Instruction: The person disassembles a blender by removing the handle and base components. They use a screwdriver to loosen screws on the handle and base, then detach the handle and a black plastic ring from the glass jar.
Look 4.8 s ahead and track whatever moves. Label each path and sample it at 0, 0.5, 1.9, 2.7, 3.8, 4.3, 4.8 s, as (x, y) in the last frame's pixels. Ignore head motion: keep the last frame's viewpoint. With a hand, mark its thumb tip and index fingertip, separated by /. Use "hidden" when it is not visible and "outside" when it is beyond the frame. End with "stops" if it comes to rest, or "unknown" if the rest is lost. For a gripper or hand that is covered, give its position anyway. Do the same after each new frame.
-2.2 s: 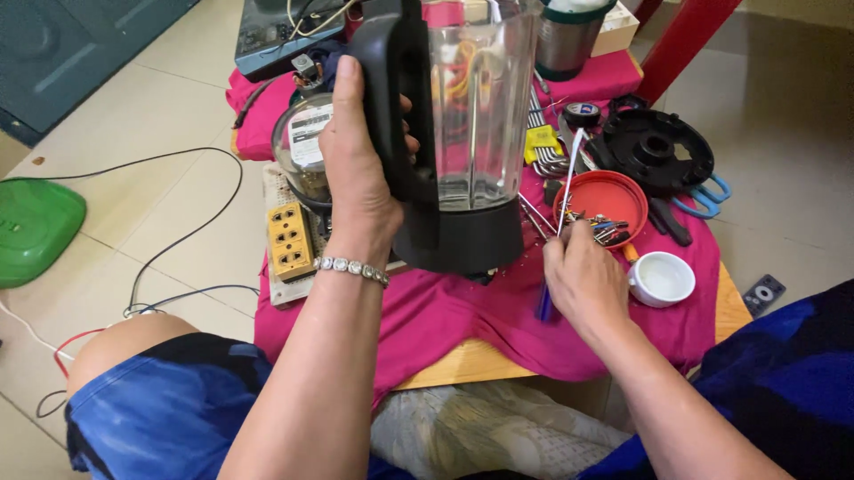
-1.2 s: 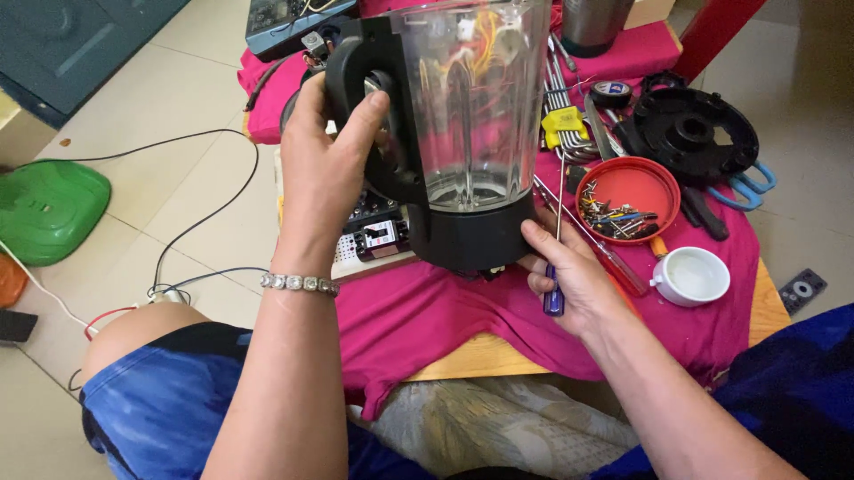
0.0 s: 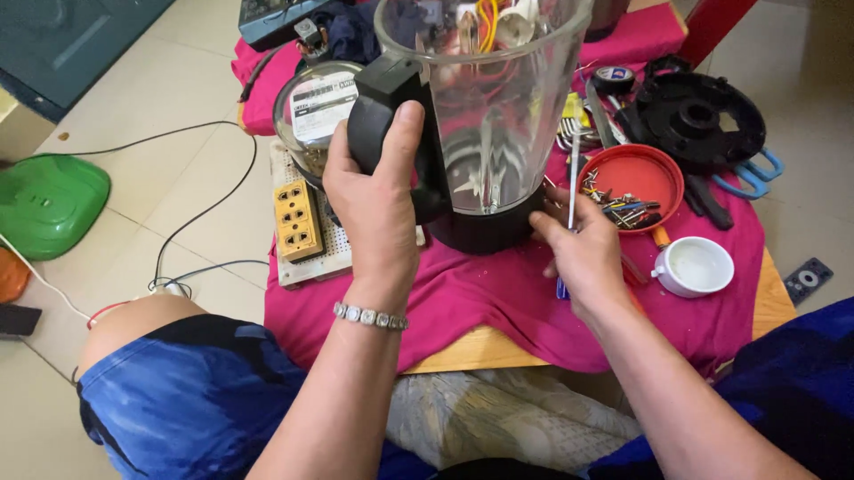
glass blender jar with black base: (488, 127) (432, 123) (473, 135) (493, 123) (476, 172) (487, 167) (473, 179)
blue-handled screwdriver: (570, 224) (591, 202) (558, 229) (576, 225) (547, 357) (556, 347) (541, 362)
black plastic handle half: (367, 133) (276, 125) (358, 158) (451, 173) (488, 173) (504, 153) (482, 194)
black plastic handle half: (420, 147) (343, 137) (417, 171) (475, 157) (513, 179) (533, 160) (511, 193)
left hand: (415, 103)/(394, 120) (298, 93)/(311, 118) (401, 141)/(393, 148) (485, 178)/(469, 175) (488, 154)/(523, 161) (508, 165)/(540, 154) (497, 220)/(519, 195)
right hand: (535, 215)/(551, 192) (562, 206)/(563, 180) (541, 209)/(536, 212) (562, 214)/(558, 225) (548, 413)/(549, 328) (554, 402)/(555, 317) (542, 420)/(546, 337)

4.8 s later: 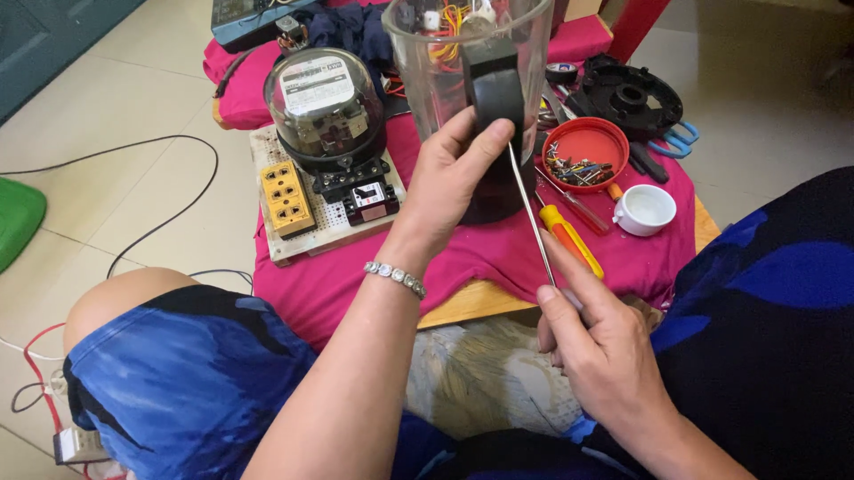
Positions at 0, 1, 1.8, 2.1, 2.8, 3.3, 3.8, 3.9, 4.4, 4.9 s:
glass blender jar with black base: (478, 100) (462, 111) (462, 113) (459, 110) (460, 109) (463, 108) (458, 106) (457, 107) (445, 104) (434, 116)
blue-handled screwdriver: (542, 253) (530, 119) (539, 98) (541, 94) (540, 92) (538, 96) (557, 104) (554, 110) (550, 73) (526, 24)
black plastic handle half: (486, 113) (409, 151) (408, 153) (407, 153) (403, 161) (403, 161) (400, 162) (399, 163) (395, 157) (391, 159)
black plastic handle half: (510, 109) (427, 150) (426, 153) (425, 153) (421, 158) (423, 160) (419, 158) (418, 159) (412, 155) (408, 157)
left hand: (500, 130)/(514, 116) (385, 124)/(428, 157) (384, 128)/(429, 162) (381, 129)/(428, 161) (376, 133)/(427, 170) (377, 134)/(427, 168) (373, 133)/(422, 159) (371, 134)/(421, 162) (367, 131)/(416, 168) (362, 129)/(411, 165)
right hand: (548, 298)/(544, 235) (562, 138)/(535, 116) (572, 103)/(545, 95) (567, 100)/(540, 92) (567, 94)/(537, 90) (563, 100)/(534, 95) (587, 111)/(560, 110) (582, 126)/(549, 122) (545, 89)/(505, 38) outside/(503, 13)

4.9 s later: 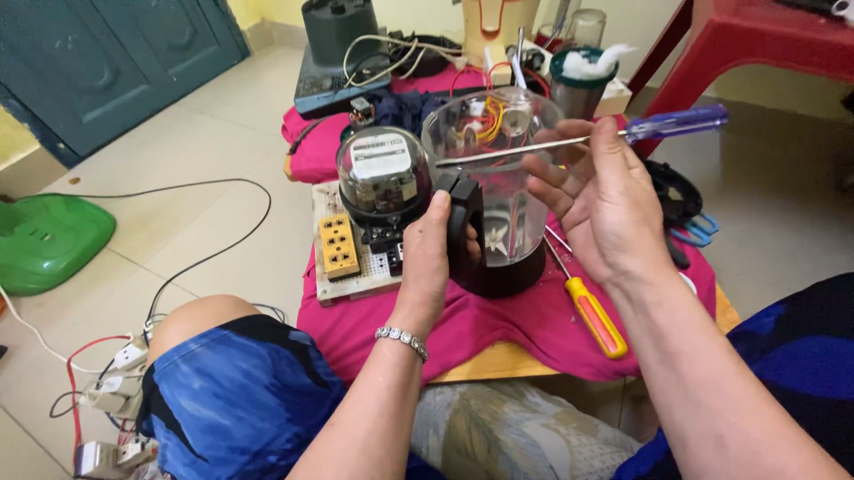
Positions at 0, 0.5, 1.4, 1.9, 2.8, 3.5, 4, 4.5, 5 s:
glass blender jar with black base: (496, 193) (492, 205) (490, 215) (493, 215) (488, 208) (497, 200) (492, 211) (504, 174) (511, 176)
blue-handled screwdriver: (587, 139) (575, 74) (457, 60) (438, 62) (435, 69) (347, 101) (435, 121) (520, 140) (526, 137)
black plastic handle half: (455, 224) (453, 227) (452, 233) (453, 232) (449, 230) (450, 236) (450, 233) (484, 186) (487, 178)
black plastic handle half: (470, 224) (467, 227) (466, 232) (467, 232) (464, 230) (464, 236) (465, 229) (504, 180) (512, 174)
left hand: (436, 198)/(469, 230) (437, 197)/(469, 234) (432, 204)/(466, 234) (437, 197)/(469, 235) (430, 196)/(464, 228) (436, 199)/(470, 237) (434, 202)/(464, 230) (465, 201)/(490, 192) (484, 188)/(496, 221)
right hand: (612, 126)/(568, 128) (520, 109)/(526, 89) (453, 107)/(433, 62) (441, 115)/(434, 109) (436, 124)/(424, 120) (391, 143)/(377, 142) (460, 68)/(442, 69) (478, 201)/(515, 220) (500, 190)/(521, 216)

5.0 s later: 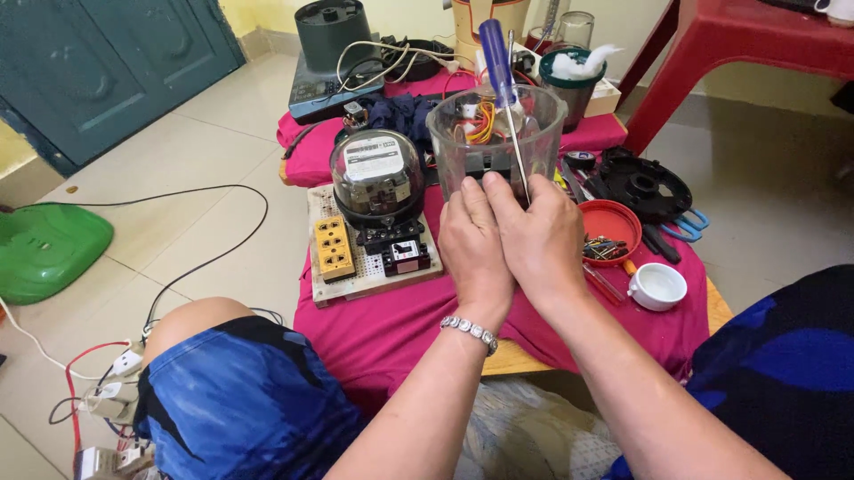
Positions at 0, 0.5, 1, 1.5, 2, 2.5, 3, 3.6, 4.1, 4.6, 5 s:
blue-handled screwdriver: (512, 129) (562, 131) (586, 145) (624, 166) (634, 172) (630, 167) (602, 115) (604, 116) (727, 119) (693, 173) (665, 187)
black plastic handle half: (475, 171) (436, 172) (421, 223) (395, 232) (378, 227) (352, 230) (399, 209) (556, 219) (686, 197) (649, 245) (616, 215)
black plastic handle half: (499, 167) (527, 226) (548, 237) (576, 232) (589, 233) (586, 233) (573, 218) (589, 213) (710, 197) (673, 248) (637, 219)
left hand: (472, 180)/(485, 214) (417, 160)/(446, 177) (369, 175)/(426, 205) (308, 195)/(377, 203) (292, 211)/(342, 210) (261, 205)/(317, 207) (346, 149)/(410, 176) (566, 201)/(546, 177) (701, 245)/(645, 178) (680, 276)/(642, 250) (646, 225)/(621, 231)
right hand: (487, 181)/(509, 208) (545, 184)/(544, 217) (586, 181)/(555, 208) (648, 181)/(592, 210) (665, 182)/(611, 206) (661, 181)/(610, 207) (650, 143)/(577, 181) (645, 150)/(579, 191) (734, 162)/(677, 179) (699, 210)/(663, 228) (664, 227)/(643, 240)

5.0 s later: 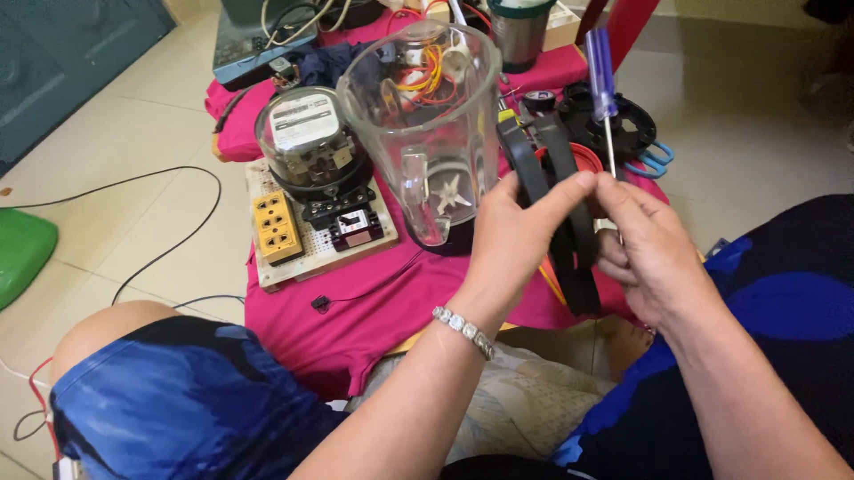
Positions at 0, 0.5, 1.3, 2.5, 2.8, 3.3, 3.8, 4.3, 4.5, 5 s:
glass blender jar with black base: (430, 140) (430, 140) (430, 140) (433, 133) (436, 133) (424, 125) (410, 146) (399, 151) stops
blue-handled screwdriver: (608, 133) (604, 142) (565, 78) (544, 88) (540, 119) (504, 115) (446, 152) (440, 177) (444, 167) (489, 151)
black plastic handle half: (534, 180) (553, 148) (515, 108) (448, 95) (448, 95) hidden hidden hidden hidden hidden
black plastic handle half: (566, 180) (585, 157) (533, 87) (475, 91) (475, 91) hidden hidden hidden hidden hidden
small black microswitch with wires: (320, 304) (320, 304) (320, 304) (320, 304) (320, 304) (320, 304) (326, 300) (329, 265) (330, 246) (336, 185)
left hand: (581, 184)/(561, 191) (595, 138)/(559, 154) (491, 260)/(489, 233) (453, 246)/(428, 227) (463, 240)/(449, 225) (458, 211)/(446, 198) (412, 285)/(389, 266) (355, 287)/(358, 289) (345, 265)/(351, 263) (340, 213)/(338, 194)
right hand: (609, 182)/(590, 198) (566, 215)/(580, 194) (542, 105)/(543, 110) (531, 117)/(532, 94) (520, 149)/(520, 138) (440, 173)/(459, 148) (406, 224)/(415, 213) (400, 244)/(408, 226) (410, 231)/(409, 215) (458, 210)/(448, 197)

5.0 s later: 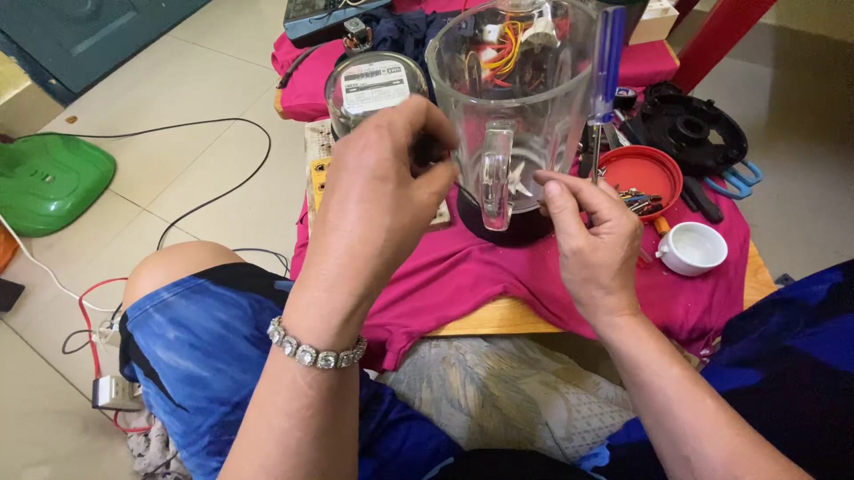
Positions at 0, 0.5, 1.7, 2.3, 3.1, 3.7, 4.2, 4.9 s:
blue-handled screwdriver: (598, 133) (611, 124) (578, 98) (578, 102) (576, 102) (574, 103) (599, 83) (586, 96)
small black microswitch with wires: (427, 149) (480, 173) (492, 131) (475, 126) (479, 134) (483, 135) (500, 136) (503, 132)
left hand: (446, 175)/(450, 155) (495, 211)/(503, 186) (489, 151)/(484, 117) (458, 137)/(467, 124) (457, 142)/(466, 132) (462, 141)/(467, 131) (475, 150)/(482, 133) (477, 144)/(484, 133)
right hand: (551, 191)/(540, 178) (560, 183)/(547, 169) (508, 178)/(506, 163) (513, 180)/(509, 160) (514, 180)/(510, 157) (514, 181)/(511, 155) (522, 165)/(528, 130) (511, 176)/(524, 135)

